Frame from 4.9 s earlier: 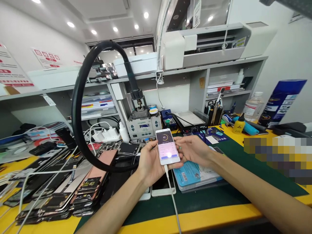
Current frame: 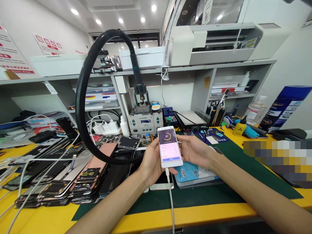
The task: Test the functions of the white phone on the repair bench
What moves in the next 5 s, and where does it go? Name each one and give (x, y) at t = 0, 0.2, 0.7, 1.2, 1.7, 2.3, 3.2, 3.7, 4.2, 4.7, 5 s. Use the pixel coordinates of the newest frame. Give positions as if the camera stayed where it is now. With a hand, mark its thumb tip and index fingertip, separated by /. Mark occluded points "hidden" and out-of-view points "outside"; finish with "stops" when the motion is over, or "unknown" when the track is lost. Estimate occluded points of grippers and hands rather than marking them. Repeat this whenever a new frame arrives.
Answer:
left hand: (163, 137)/(177, 139) (163, 137)/(176, 139) (165, 139)/(176, 139) (164, 138)/(177, 140) (165, 139)/(175, 140) (164, 137)/(177, 140) (167, 145)/(175, 141) (174, 154)/(176, 145) (170, 151)/(175, 144) (167, 149)/(174, 141) (166, 146)/(174, 140)
right hand: (174, 135)/(169, 140) (174, 135)/(168, 141) (174, 136)/(167, 140) (175, 136)/(168, 141) (175, 135)/(172, 142) (175, 135)/(170, 141) (176, 145)/(174, 143) (176, 147)/(176, 144) stops

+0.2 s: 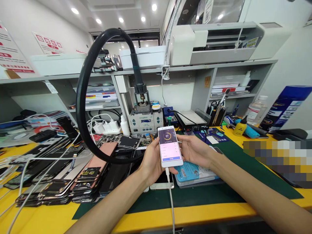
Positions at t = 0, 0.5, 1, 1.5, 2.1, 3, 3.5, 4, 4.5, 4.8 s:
left hand: (164, 137)/(177, 139) (165, 138)/(177, 139) (164, 137)/(177, 140) (165, 138)/(175, 139) (164, 136)/(177, 140) (167, 144)/(175, 141) (175, 154)/(176, 145) (170, 151)/(175, 144) (167, 149)/(174, 141) (166, 146)/(174, 140)
right hand: (174, 135)/(168, 140) (174, 135)/(168, 140) (175, 135)/(168, 141) (175, 135)/(172, 141) (175, 135)/(170, 141) (176, 144)/(175, 143) (176, 146)/(176, 143) stops

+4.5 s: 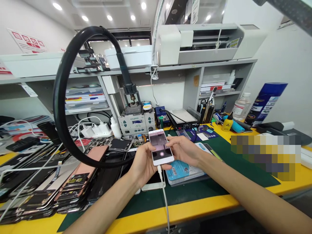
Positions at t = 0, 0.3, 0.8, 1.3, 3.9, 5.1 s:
left hand: (157, 149)/(165, 140) (156, 146)/(165, 139) (156, 144)/(165, 139) (157, 144)/(164, 139) (152, 140)/(168, 140) (153, 140)/(167, 139)

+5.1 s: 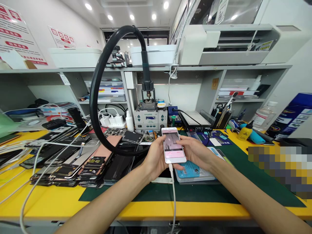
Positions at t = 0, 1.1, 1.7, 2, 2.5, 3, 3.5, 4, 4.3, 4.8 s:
right hand: (175, 141)/(172, 140) (178, 136)/(173, 141) (178, 136)/(172, 139) (177, 138)/(172, 139) (176, 141)/(174, 141) (176, 142)/(174, 141) (180, 151)/(173, 141) (176, 156)/(170, 141) (173, 155)/(170, 140) (176, 155)/(170, 139)

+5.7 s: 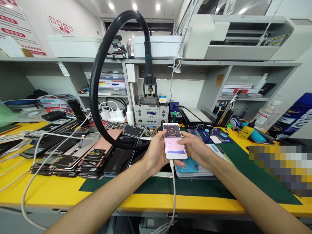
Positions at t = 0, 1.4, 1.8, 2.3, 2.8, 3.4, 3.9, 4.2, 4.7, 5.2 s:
white smartphone with charging cable: (175, 141) (174, 141) (173, 140) (158, 123) (156, 121) (128, 127) (130, 128) stops
left hand: (168, 131)/(182, 133) (168, 131)/(182, 133) (166, 129)/(180, 132) (151, 117)/(166, 121) (147, 114)/(164, 122) (135, 132)/(141, 132) (135, 133)/(143, 135) (134, 137)/(145, 137) (128, 134)/(143, 138) (130, 136)/(144, 138)
right hand: (176, 141)/(171, 134) (176, 136)/(174, 136) (181, 130)/(174, 134) (185, 126)/(174, 128) (187, 125)/(175, 128) (185, 126)/(174, 131) (183, 130)/(172, 132) (182, 131)/(173, 134) (179, 133)/(172, 137) (180, 133)/(172, 137)

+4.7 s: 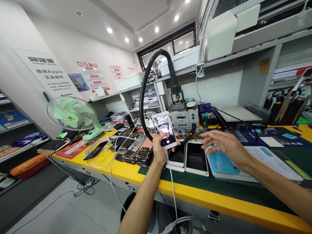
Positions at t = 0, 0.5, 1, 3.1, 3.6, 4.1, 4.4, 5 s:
white smartphone with charging cable: (164, 131) (165, 131) (171, 132) (168, 133) stops
left hand: (163, 133)/(175, 137) (165, 135)/(176, 137) (165, 134)/(177, 135) (160, 135)/(170, 135) (160, 134)/(171, 137) (159, 133)/(171, 130) (160, 133)/(172, 132) (160, 134)/(173, 137)
right hand: (207, 132)/(201, 136) (208, 132)/(202, 137) (190, 132)/(186, 131) (172, 139)/(170, 125) (174, 135)/(170, 128) (171, 138)/(170, 124) (172, 137)/(170, 125) (174, 136)/(170, 132)

